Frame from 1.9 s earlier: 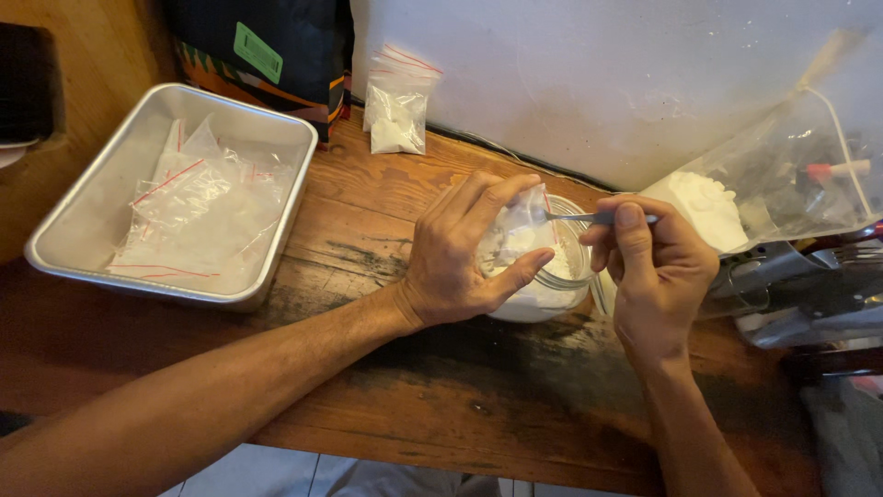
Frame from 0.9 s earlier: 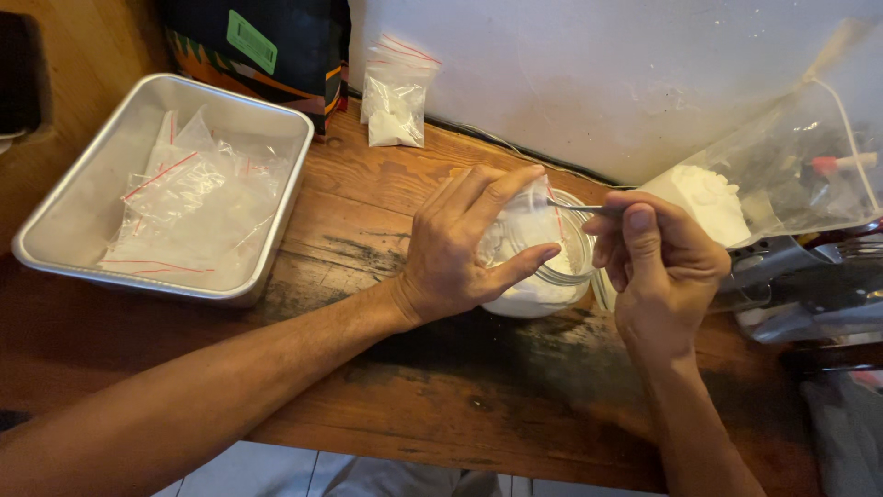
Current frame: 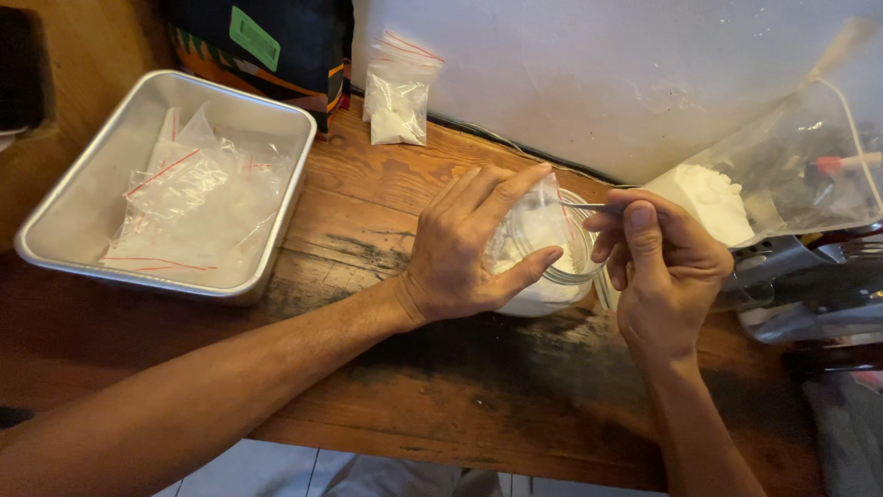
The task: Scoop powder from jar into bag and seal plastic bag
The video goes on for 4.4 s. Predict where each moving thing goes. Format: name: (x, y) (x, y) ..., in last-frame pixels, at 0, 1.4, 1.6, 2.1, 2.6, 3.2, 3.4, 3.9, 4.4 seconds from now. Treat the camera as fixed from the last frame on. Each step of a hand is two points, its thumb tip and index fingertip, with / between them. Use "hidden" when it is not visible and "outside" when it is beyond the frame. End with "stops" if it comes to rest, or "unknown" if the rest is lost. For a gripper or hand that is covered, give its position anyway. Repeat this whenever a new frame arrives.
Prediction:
small metal spoon: (582, 207) (562, 248) (592, 228) (606, 220) (622, 214) (591, 221) stops
left hand: (558, 247)/(546, 165) (549, 227)/(534, 161) (550, 226)/(536, 161) (555, 232)/(539, 164) (559, 242)/(544, 167) (563, 250)/(549, 172) stops
right hand: (639, 206)/(614, 199) (580, 229)/(565, 238) (626, 201)/(602, 216) (655, 194)/(630, 209) (677, 200)/(649, 208) (633, 207)/(609, 212) stops

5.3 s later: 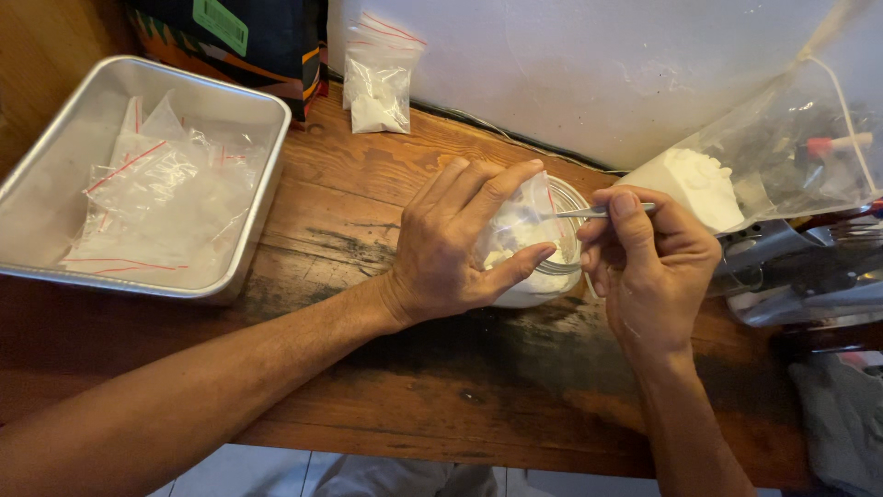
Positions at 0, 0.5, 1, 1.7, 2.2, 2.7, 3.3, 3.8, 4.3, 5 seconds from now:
small clear zip bag with powder: (516, 221) (515, 221) (518, 219) (517, 219) (517, 220) (514, 216) (487, 182) (508, 208) (513, 216) (513, 218)
small metal spoon: (579, 214) (580, 215) (581, 215) (586, 211) (583, 213) (574, 212) (581, 224) (583, 226) (639, 202) (578, 213)
left hand: (553, 242)/(537, 161) (553, 243)/(536, 161) (554, 244)/(535, 158) (552, 244)/(537, 159) (552, 243)/(535, 158) (546, 236)/(535, 158) (515, 196)/(498, 127) (547, 230)/(531, 160) (552, 241)/(534, 160) (553, 243)/(536, 162)
right hand: (625, 195)/(602, 203) (623, 197)/(599, 204) (621, 200)/(601, 204) (628, 200)/(606, 200) (623, 205)/(601, 203) (615, 206)/(594, 202) (616, 196)/(594, 209) (620, 196)/(601, 207) (703, 185)/(678, 199) (625, 198)/(605, 201)

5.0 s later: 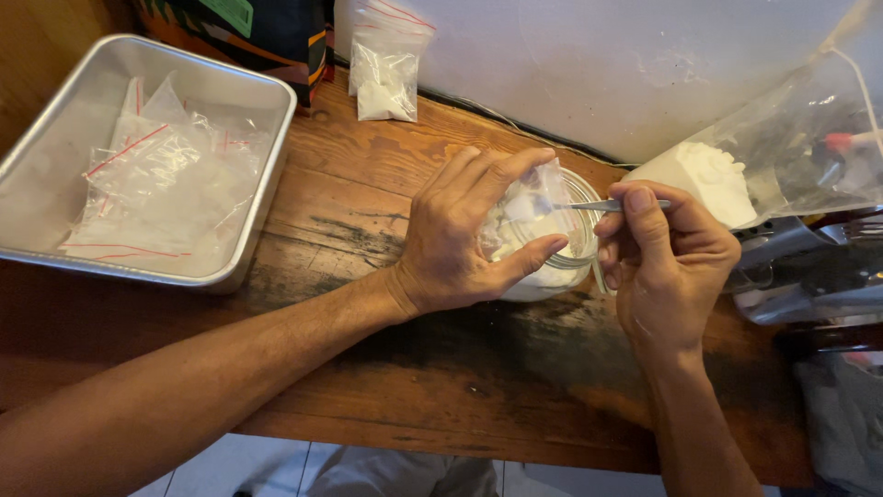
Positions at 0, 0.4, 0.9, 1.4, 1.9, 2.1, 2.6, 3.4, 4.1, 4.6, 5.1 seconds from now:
small clear zip bag with powder: (524, 210) (524, 211) (525, 212) (525, 213) (523, 210) (526, 211) (506, 189) (514, 197) (526, 213) (526, 213) (486, 168)
small metal spoon: (590, 206) (590, 207) (589, 207) (592, 206) (586, 202) (577, 212) (648, 182) (602, 215) (602, 202) (597, 204) (667, 179)
left hand: (565, 236)/(550, 152) (565, 237)/(552, 152) (564, 238)/(550, 154) (564, 237)/(549, 155) (564, 236)/(549, 152) (564, 237)/(548, 153) (549, 207)/(527, 134) (555, 214)/(534, 140) (563, 236)/(549, 155) (563, 237)/(549, 156) (516, 172)/(507, 124)
right hand: (640, 191)/(618, 194) (639, 190)/(618, 193) (638, 190)/(616, 193) (641, 193)/(620, 194) (626, 205)/(610, 199) (628, 205)/(610, 197) (710, 176)/(680, 179) (648, 187)/(628, 198) (650, 190)/(628, 190) (643, 192)/(622, 190) (729, 177)/(702, 181)

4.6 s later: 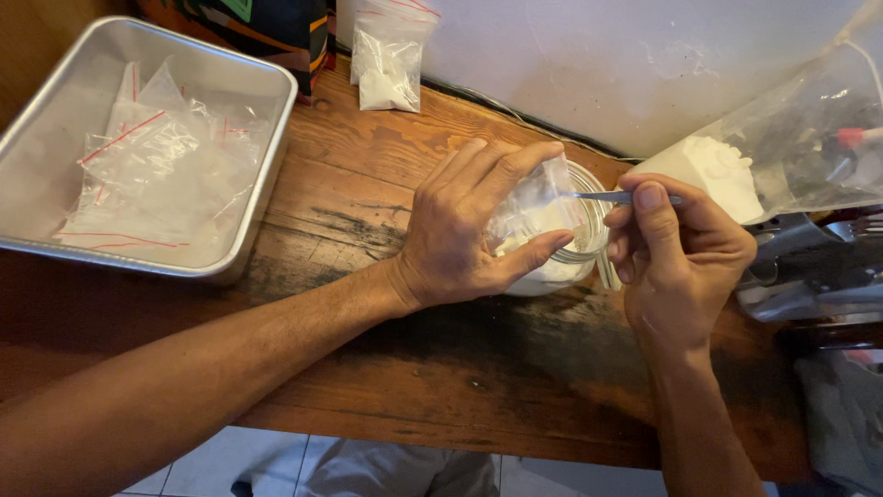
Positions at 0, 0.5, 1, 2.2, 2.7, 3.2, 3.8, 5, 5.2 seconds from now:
small clear zip bag with powder: (533, 204) (491, 157) (512, 180) (527, 200) (526, 202) (528, 201) (486, 152) (524, 200) (524, 201)
small metal spoon: (604, 196) (676, 172) (572, 207) (596, 197) (594, 197) (595, 196) (583, 218) (603, 195) (589, 197)
left hand: (570, 230)/(557, 146) (523, 162)/(513, 113) (548, 193)/(535, 121) (569, 223)/(553, 140) (568, 226)/(553, 141) (569, 225)/(556, 141) (518, 155)/(503, 106) (565, 223)/(550, 138) (566, 225)/(551, 139)
right hand: (652, 185)/(630, 182) (741, 170)/(712, 174) (585, 199)/(575, 202) (652, 180)/(629, 183) (646, 182)/(626, 183) (644, 187)/(624, 185) (616, 189)/(597, 203) (661, 179)/(639, 184) (644, 183)/(624, 183)

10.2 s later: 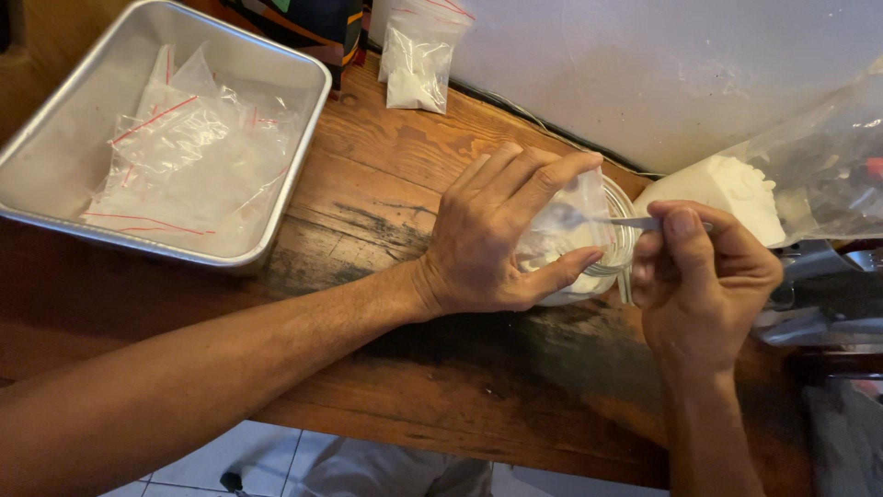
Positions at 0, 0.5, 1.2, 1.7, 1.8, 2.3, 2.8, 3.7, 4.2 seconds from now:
small clear zip bag with powder: (563, 221) (540, 181) (551, 198) (559, 221) (560, 222) (561, 221) (560, 221) (537, 183) (553, 203)
small metal spoon: (629, 222) (670, 201) (634, 224) (661, 210) (637, 217) (627, 216) (631, 212) (617, 207) (635, 211)
left hand: (605, 245)/(599, 157) (579, 198)/(562, 127) (592, 217)/(578, 141) (600, 244)/(592, 156) (602, 247)/(594, 156) (602, 248)/(596, 158) (603, 247)/(595, 159) (577, 201)/(565, 127) (594, 225)/(581, 144)
right hand: (681, 212)/(660, 212) (736, 189)/(709, 197) (685, 197)/(665, 207) (728, 202)/(704, 209) (699, 205)/(676, 209) (684, 204)/(663, 203) (685, 205)/(664, 203) (651, 203)/(636, 203) (687, 193)/(665, 196)

